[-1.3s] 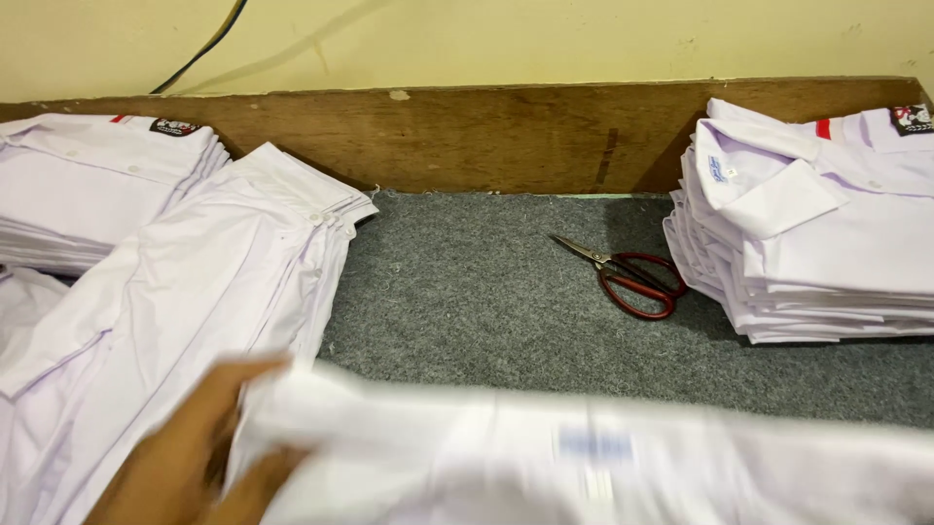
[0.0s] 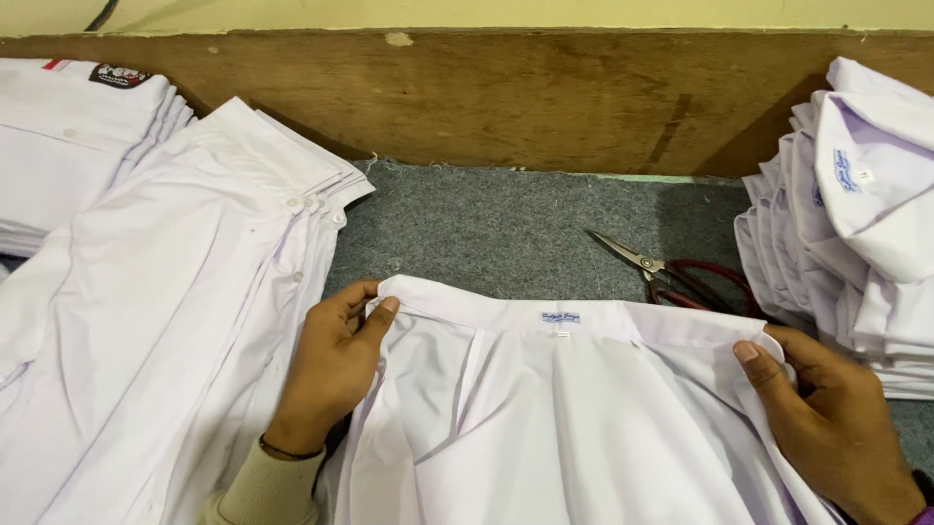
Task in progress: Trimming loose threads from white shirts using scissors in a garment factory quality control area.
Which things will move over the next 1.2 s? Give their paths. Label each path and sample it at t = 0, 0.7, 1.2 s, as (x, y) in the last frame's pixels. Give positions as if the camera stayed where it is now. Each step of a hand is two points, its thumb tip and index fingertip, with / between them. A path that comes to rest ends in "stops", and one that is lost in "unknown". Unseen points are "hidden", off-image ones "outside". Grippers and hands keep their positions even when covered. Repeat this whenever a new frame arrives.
left hand: (394, 299)/(402, 298) (408, 307)/(380, 295) (434, 322)/(423, 312)
right hand: (744, 353)/(734, 340) (742, 367)/(751, 362) (738, 390)/(797, 352)

